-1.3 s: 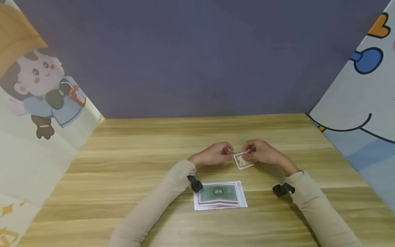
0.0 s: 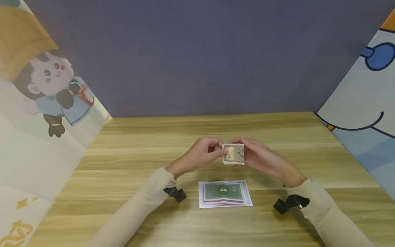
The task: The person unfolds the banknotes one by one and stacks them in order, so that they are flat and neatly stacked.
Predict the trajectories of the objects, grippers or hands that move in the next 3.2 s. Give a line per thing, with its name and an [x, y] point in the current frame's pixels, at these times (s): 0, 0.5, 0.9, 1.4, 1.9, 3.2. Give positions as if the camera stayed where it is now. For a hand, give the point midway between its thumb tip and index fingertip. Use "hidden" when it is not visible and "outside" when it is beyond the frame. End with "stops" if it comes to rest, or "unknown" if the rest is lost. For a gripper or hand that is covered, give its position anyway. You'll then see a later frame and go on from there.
tan banknote: [234, 154] [223, 169] [220, 179] [223, 185] [225, 188] [222, 192]
left hand: [228, 155] [217, 172] [213, 182] [208, 188] [209, 191] [210, 196]
right hand: [236, 144] [225, 160] [223, 168] [233, 184] [232, 186] [232, 191]

